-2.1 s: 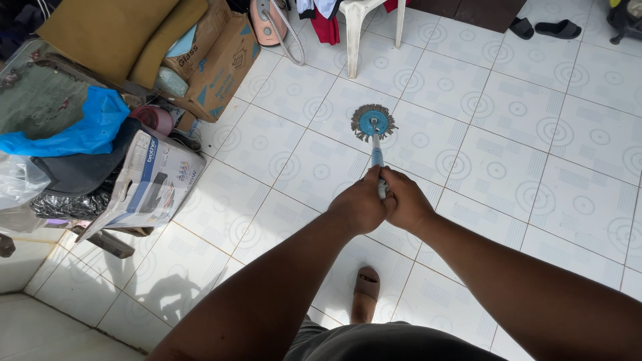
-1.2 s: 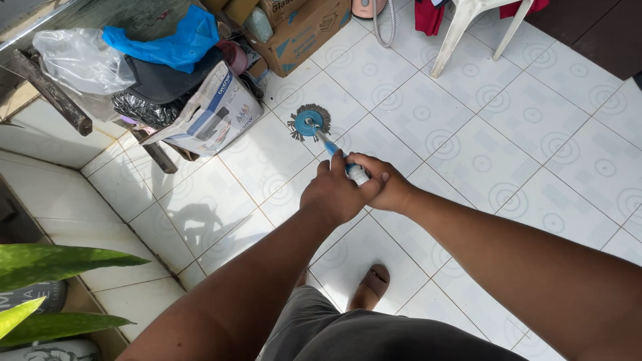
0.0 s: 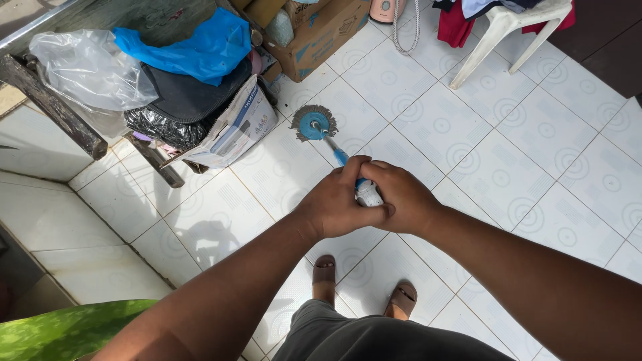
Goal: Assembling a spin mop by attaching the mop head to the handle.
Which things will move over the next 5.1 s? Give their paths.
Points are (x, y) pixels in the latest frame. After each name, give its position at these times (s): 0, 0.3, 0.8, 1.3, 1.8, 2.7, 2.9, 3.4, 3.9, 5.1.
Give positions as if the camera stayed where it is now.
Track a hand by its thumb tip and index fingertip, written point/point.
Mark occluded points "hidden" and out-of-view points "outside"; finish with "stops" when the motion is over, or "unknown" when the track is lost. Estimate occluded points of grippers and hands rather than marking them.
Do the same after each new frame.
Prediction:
blue spin mop: (334, 148) (344, 140) (349, 127) (347, 112) (333, 125) (381, 112) (388, 118) (376, 110) (360, 67) (394, 70)
left hand: (389, 212)/(367, 159) (403, 201)/(382, 146) (410, 177)/(386, 128) (399, 149)/(370, 104) (382, 159)/(350, 115) (439, 138)/(392, 131) (397, 151)/(393, 125) (392, 162)/(392, 127) (368, 118)/(375, 94) (398, 125)/(409, 93)
right hand: (364, 211)/(363, 183) (373, 200)/(368, 167) (381, 177)/(376, 150) (371, 154)/(366, 128) (355, 169)/(345, 143) (403, 160)/(397, 144) (413, 164)/(406, 139) (412, 162)/(402, 130) (378, 112)/(377, 88) (410, 119)/(412, 95)

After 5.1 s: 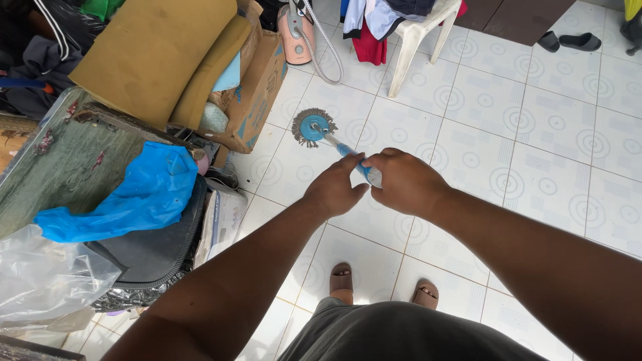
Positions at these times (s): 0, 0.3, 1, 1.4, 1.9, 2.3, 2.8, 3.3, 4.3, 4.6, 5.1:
blue spin mop: (337, 144) (342, 151) (345, 126) (336, 107) (354, 96) (358, 81) (377, 87) (381, 83) (415, 115) (416, 130) (416, 136)
left hand: (363, 190)/(359, 154) (376, 203)/(352, 159) (360, 192)/(333, 152) (364, 196)/(337, 164) (399, 131)/(359, 112) (411, 88)/(369, 74) (429, 101)/(385, 81) (390, 62)/(337, 30) (266, 67)/(235, 46) (278, 75)/(249, 56) (340, 96)/(307, 72)
right hand: (376, 193)/(367, 166) (386, 204)/(377, 172) (393, 164)/(374, 141) (369, 143)/(356, 124) (396, 132)/(377, 112) (379, 113)/(370, 90) (392, 125)/(391, 101) (393, 98)/(405, 84) (495, 119)/(501, 107) (490, 148)/(494, 135) (469, 157)/(478, 136)

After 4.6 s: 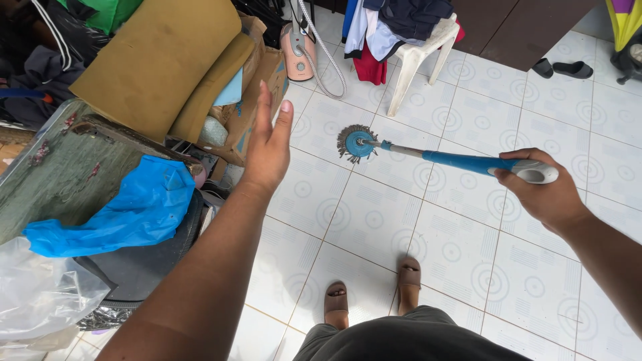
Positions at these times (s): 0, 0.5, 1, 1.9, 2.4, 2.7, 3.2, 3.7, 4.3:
blue spin mop: (421, 154) (422, 162) (438, 168) (489, 209) (496, 192) (492, 203) (494, 158) (522, 165) (556, 171)
left hand: (288, 99)/(260, 79) (348, 122)/(316, 97) (410, 153)/(380, 120) (347, 108)/(353, 81) (332, 111)/(343, 80) (312, 102)/(337, 77) (328, 101)/(372, 86) (398, 108)/(427, 97) (443, 124)/(455, 117)
right hand: (496, 176)/(500, 164) (475, 185)/(485, 165) (471, 206)/(478, 188) (527, 276)/(542, 256) (532, 233)/(544, 220) (525, 265)/(539, 249) (513, 200)/(525, 185) (538, 208)/(550, 189) (600, 222)/(603, 203)

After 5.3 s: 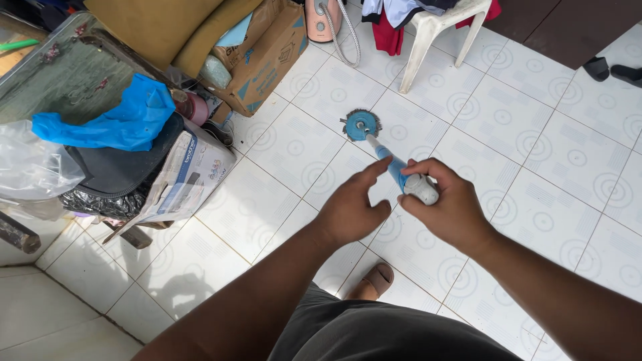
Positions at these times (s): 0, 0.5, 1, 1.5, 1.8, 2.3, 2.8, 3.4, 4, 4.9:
blue spin mop: (380, 149) (275, 176) (189, 198) (215, 164) (201, 187) (233, 175) (190, 221) (224, 197) (281, 173) (305, 176)
left hand: (390, 205)/(386, 158) (311, 217)/(310, 180) (207, 215)/(191, 204) (236, 185)/(225, 166) (224, 206)/(209, 188) (268, 209)/(264, 186) (178, 240)/(177, 232) (210, 220)/(209, 210) (282, 202)/(280, 189) (303, 208)/(302, 195)
right hand: (401, 199)/(405, 176) (302, 233)/(298, 192) (361, 195)/(368, 179) (347, 194)/(350, 185) (331, 202)/(333, 190) (238, 229)/(250, 189) (319, 207)/(331, 181) (333, 209)/(337, 193) (354, 187)/(367, 165) (435, 205)/(425, 177)

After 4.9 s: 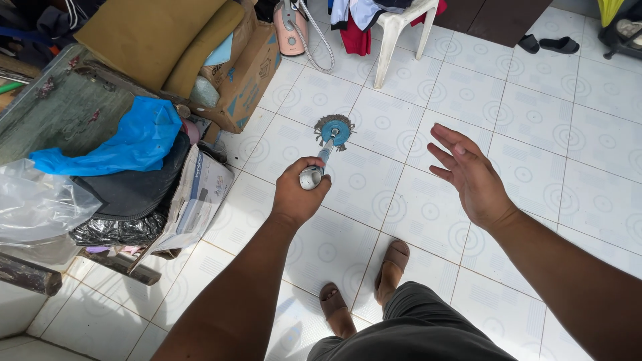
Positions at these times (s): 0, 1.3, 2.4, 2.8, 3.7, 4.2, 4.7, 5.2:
blue spin mop: (325, 152) (351, 151) (396, 107) (409, 114) (412, 110) (423, 116) (414, 115) (386, 128)
left hand: (329, 182)/(324, 171) (317, 173)/(315, 166) (377, 101)/(372, 96) (400, 142)/(397, 130) (413, 141)/(408, 128) (436, 142)/(427, 129) (421, 161)/(417, 143) (402, 177)/(395, 160)
right hand: (459, 141)/(437, 127) (523, 107)/(491, 99) (529, 107)/(498, 103) (536, 104)/(505, 97) (538, 104)/(506, 100) (541, 110)/(508, 107) (549, 109)/(515, 105) (527, 118)/(500, 113)

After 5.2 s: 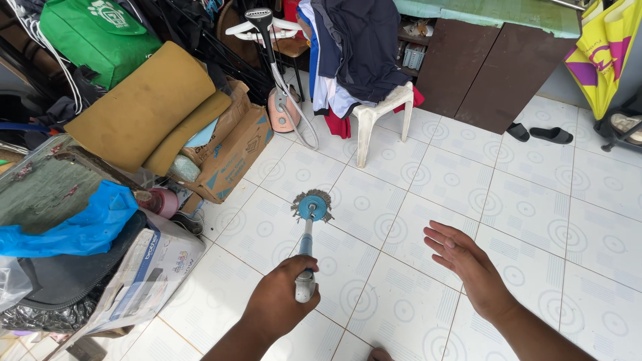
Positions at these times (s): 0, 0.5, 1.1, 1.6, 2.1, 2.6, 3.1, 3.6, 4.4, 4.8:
blue spin mop: (307, 238) (357, 223) (346, 233) (317, 251) (279, 290) (227, 296) (204, 313) (238, 319) (248, 303) (325, 307)
left hand: (317, 291)/(315, 270) (412, 265)/(397, 229) (371, 275)/(373, 255) (358, 283)/(355, 263) (334, 325)/(326, 296) (287, 327)/(278, 296) (263, 341)/(255, 309) outside/(286, 313) (241, 320)/(232, 313) (324, 333)/(314, 319)
right hand: (448, 238)/(432, 225) (397, 257)/(398, 223) (373, 285)/(373, 267) (357, 298)/(354, 280) (341, 338)/(332, 319) (279, 337)/(274, 320) outside/(232, 339) outside/(256, 355) (355, 312)/(349, 289) (421, 311)/(411, 293)

